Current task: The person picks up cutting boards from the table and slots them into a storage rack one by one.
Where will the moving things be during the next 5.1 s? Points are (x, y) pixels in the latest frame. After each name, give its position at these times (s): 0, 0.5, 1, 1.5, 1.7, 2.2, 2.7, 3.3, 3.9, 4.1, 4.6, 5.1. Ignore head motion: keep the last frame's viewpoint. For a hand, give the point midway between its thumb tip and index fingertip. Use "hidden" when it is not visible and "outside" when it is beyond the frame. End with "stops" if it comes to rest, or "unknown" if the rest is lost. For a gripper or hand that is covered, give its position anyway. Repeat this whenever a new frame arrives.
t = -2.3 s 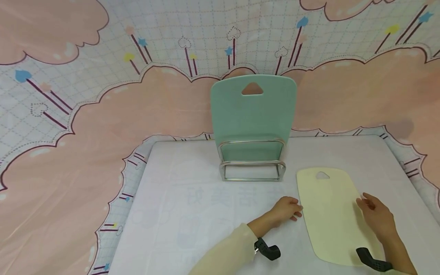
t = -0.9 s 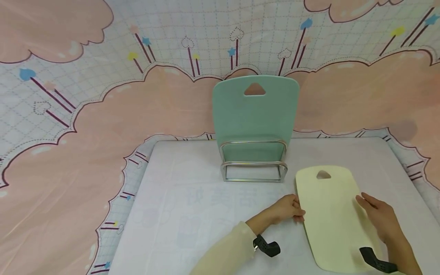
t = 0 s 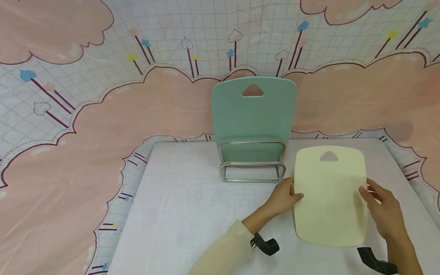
cream cutting board: (330, 196) (328, 188) (329, 183) (330, 183) (328, 183) (328, 177) (326, 170) (326, 161) (333, 157) (334, 156) (333, 153) (321, 151)
left hand: (295, 187) (291, 183) (294, 181) (291, 176) (290, 176) (289, 172) (287, 166) (285, 160) (291, 157) (292, 157) (291, 154) (282, 153)
right hand: (359, 183) (361, 181) (363, 180) (363, 181) (363, 180) (362, 178) (361, 174) (361, 167) (369, 163) (370, 162) (370, 157) (355, 155)

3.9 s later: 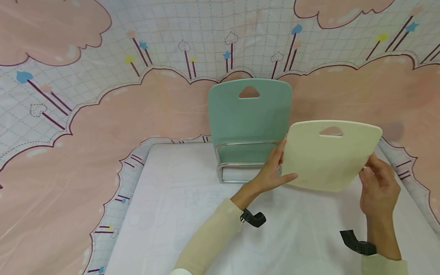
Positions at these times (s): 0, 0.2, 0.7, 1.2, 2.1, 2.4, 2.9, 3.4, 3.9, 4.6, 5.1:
cream cutting board: (327, 156) (329, 155) (328, 152) (316, 150) (302, 148) (296, 147) (286, 146) (278, 146) (271, 147) (262, 148) (255, 150)
left hand: (287, 157) (288, 157) (287, 154) (278, 152) (265, 150) (258, 147) (249, 146) (242, 147) (236, 147) (229, 150) (222, 151)
right hand: (362, 161) (363, 160) (363, 155) (349, 154) (334, 152) (326, 151) (318, 150) (308, 150) (301, 150) (292, 151) (285, 152)

